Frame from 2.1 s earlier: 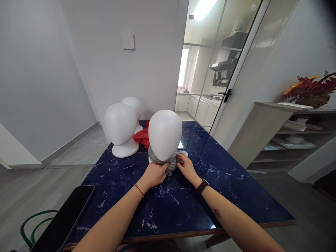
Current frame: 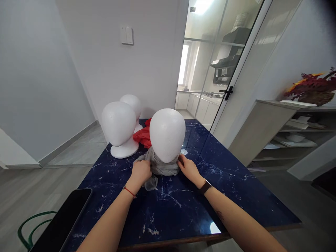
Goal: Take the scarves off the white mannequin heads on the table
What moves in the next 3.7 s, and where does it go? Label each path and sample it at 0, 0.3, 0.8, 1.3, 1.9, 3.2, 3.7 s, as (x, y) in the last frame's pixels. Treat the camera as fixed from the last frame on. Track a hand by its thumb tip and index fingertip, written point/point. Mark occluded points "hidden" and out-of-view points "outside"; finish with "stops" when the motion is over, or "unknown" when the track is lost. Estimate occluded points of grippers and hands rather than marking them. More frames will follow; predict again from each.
grey scarf: (163, 168) (164, 176) (165, 175) (165, 173) (162, 170) stops
left hand: (151, 170)/(150, 170) (162, 166)/(160, 172) (153, 163)/(157, 157) (158, 170)/(159, 171) (148, 164)/(151, 152) (154, 163)/(159, 159) (156, 160)/(155, 164)
right hand: (178, 161)/(177, 160) (179, 161)/(178, 158) (177, 166)/(175, 166) (178, 164)/(175, 164) (180, 164)/(178, 165) (171, 167)/(169, 162) (168, 163)/(169, 164)

